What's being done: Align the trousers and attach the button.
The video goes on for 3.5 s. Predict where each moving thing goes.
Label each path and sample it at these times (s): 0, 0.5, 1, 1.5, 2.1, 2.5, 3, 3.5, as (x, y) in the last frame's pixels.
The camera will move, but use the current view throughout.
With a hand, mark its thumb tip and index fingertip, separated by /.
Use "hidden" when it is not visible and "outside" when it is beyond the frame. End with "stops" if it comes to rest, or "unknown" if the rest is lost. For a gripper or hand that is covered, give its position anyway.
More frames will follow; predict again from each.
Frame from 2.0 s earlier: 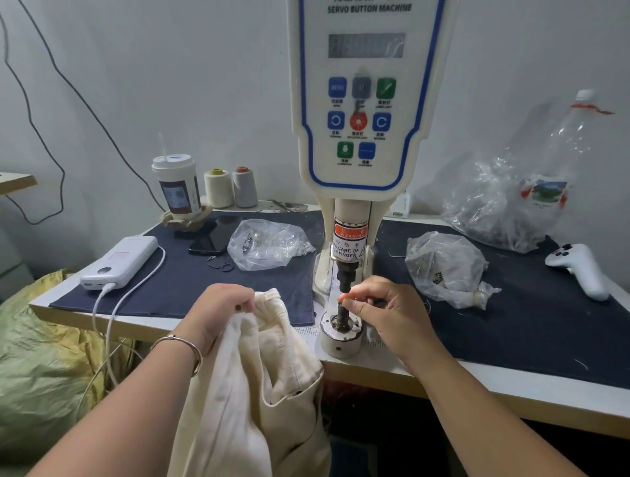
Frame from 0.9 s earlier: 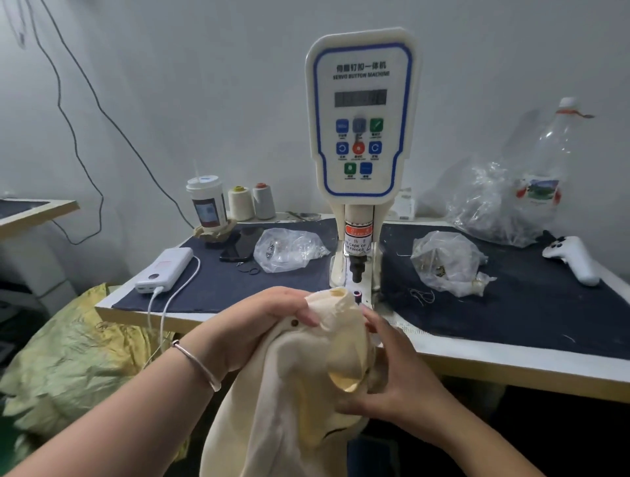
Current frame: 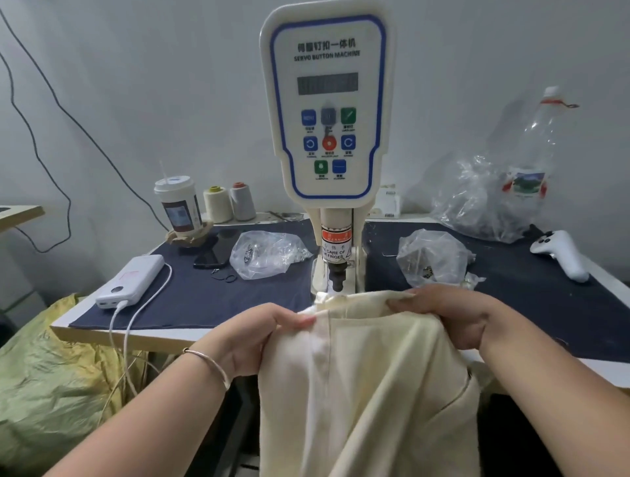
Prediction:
cream trousers: (366, 388) (354, 372) (350, 373) (349, 375) (348, 378) (348, 376) (344, 388) (333, 390)
left hand: (316, 331)/(326, 341) (321, 294)/(325, 309) (318, 308)/(314, 322) (318, 311)/(300, 323) (318, 312)/(302, 321) (315, 311)/(299, 320) (316, 308)/(298, 316) (272, 312)/(284, 310)
right hand: (389, 310)/(374, 318) (376, 275)/(386, 284) (386, 273)/(400, 300) (396, 277)/(407, 302) (400, 280)/(410, 305) (399, 281)/(408, 306) (397, 278)/(407, 303) (348, 276)/(368, 293)

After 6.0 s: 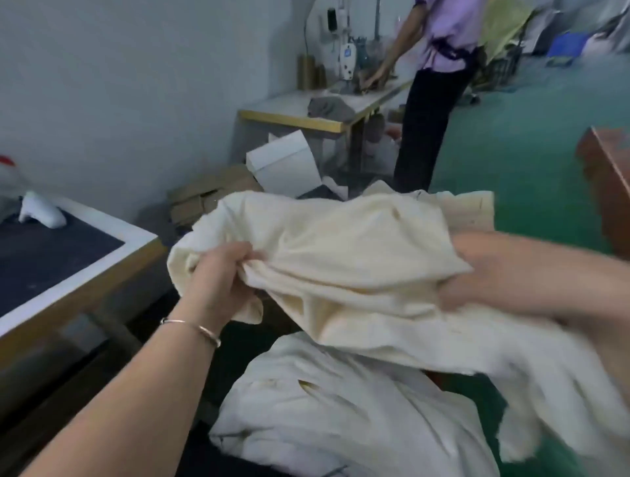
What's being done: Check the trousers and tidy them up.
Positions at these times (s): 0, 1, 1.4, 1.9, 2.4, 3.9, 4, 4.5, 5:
cream trousers: (359, 275) (298, 402) hidden hidden hidden hidden hidden hidden hidden
left hand: (249, 258)/(248, 259) (262, 378)/(261, 382) outside unknown
right hand: (426, 294)/(402, 269) (273, 371)/(282, 373) outside unknown

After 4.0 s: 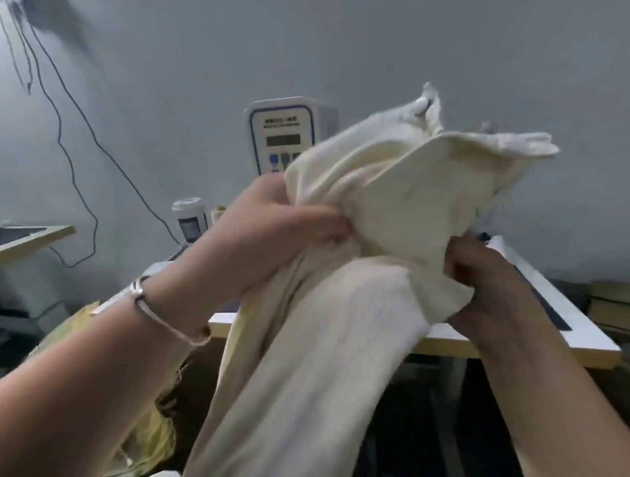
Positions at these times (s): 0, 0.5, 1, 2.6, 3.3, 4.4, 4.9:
cream trousers: (345, 285) (283, 386) (299, 366) (237, 306) (260, 310) (255, 318) (255, 318)
left hand: (348, 235)/(351, 213) (217, 441)/(215, 409) (267, 353)/(287, 325) (201, 282)/(193, 277) (251, 280)/(240, 284) stops
right hand: (411, 261)/(411, 227) (321, 334)/(331, 334) (349, 310)/(341, 278) (384, 271)/(389, 274) (385, 272)/(385, 271) (305, 282)/(305, 282) (311, 279)/(304, 278)

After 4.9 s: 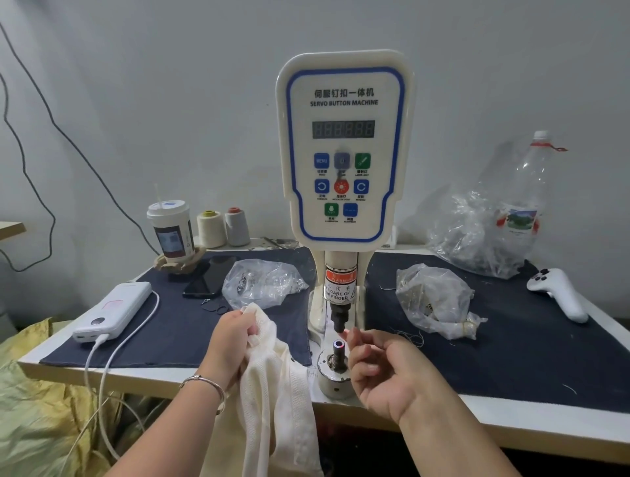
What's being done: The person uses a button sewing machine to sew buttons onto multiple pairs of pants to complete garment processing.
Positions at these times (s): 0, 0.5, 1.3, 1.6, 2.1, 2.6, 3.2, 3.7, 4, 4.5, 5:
cream trousers: (268, 403) (268, 402) (244, 392) (242, 377) (237, 374) (233, 373) (241, 409) (265, 406) (266, 404) (267, 398) (270, 406)
small silver button tack: hidden hidden hidden hidden hidden hidden (247, 332) (426, 376) (428, 373) (426, 361) (344, 336)
left hand: (252, 331)/(241, 327) (252, 330)/(242, 329) (229, 331)/(225, 331) (227, 325)/(217, 334) (223, 324)/(212, 332) (222, 325)/(212, 334) (231, 329)/(221, 328) (252, 334)/(238, 333) (248, 341)/(239, 332) stops
right hand: (349, 338)/(338, 335) (345, 341)/(333, 338) (259, 306)/(248, 303) (239, 293)/(248, 293) (242, 298)/(244, 295) (245, 296)/(249, 293) (249, 332)/(247, 341) (427, 372)/(429, 380) (430, 368)/(430, 373) (420, 357)/(421, 364) (345, 337)/(344, 338)

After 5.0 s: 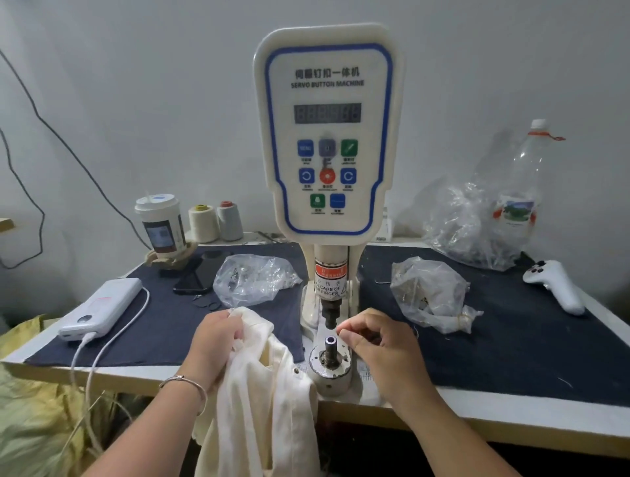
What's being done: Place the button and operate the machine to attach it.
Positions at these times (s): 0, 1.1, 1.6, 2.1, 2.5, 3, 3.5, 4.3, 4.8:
cream trousers: (261, 403) (255, 413) outside outside outside (356, 422) (348, 419) (346, 427) (340, 430)
left hand: (238, 337)/(228, 334) (226, 341)/(213, 334) (253, 475)/(293, 436) (329, 469)/(346, 431) (347, 414)/(319, 456) (307, 342)/(310, 355) (315, 335)/(305, 349) (318, 337)/(293, 349) (314, 337)/(305, 351)
right hand: (337, 333)/(336, 334) (353, 343)/(346, 341) outside/(299, 338) outside/(368, 457) (409, 423)/(379, 429) (355, 328)/(344, 350) (361, 324)/(370, 341) (374, 323)/(386, 337) (372, 322)/(382, 334)

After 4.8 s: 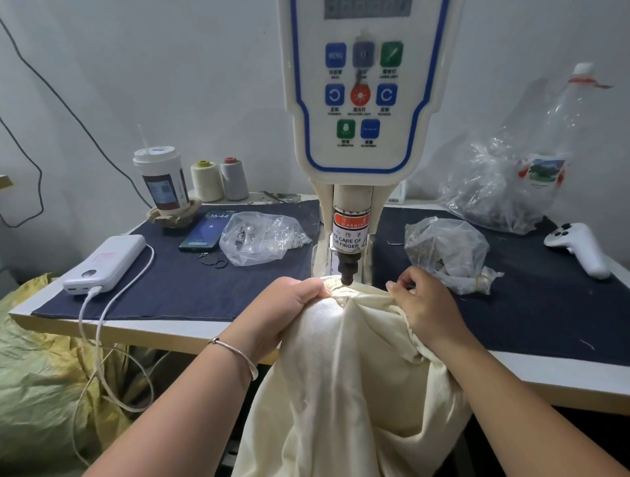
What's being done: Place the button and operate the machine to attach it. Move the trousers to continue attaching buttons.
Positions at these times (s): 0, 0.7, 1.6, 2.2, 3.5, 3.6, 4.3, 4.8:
cream trousers: (354, 386) (353, 388) (352, 392) outside (434, 458) (412, 435) (244, 339) (250, 356)
left hand: (329, 294)/(319, 308) (329, 297)/(324, 306) (313, 299)/(308, 314) (235, 397)/(239, 402) (363, 463)/(376, 453) (336, 427)/(365, 416) (203, 308)/(223, 288) (232, 307)/(228, 305)
right hand: (388, 281)/(399, 294) (390, 281)/(398, 293) (376, 284)/(382, 298) (388, 312)/(399, 316) (430, 347)/(380, 338) (417, 347)/(379, 333) (438, 263)/(437, 263) (443, 265)/(440, 268)

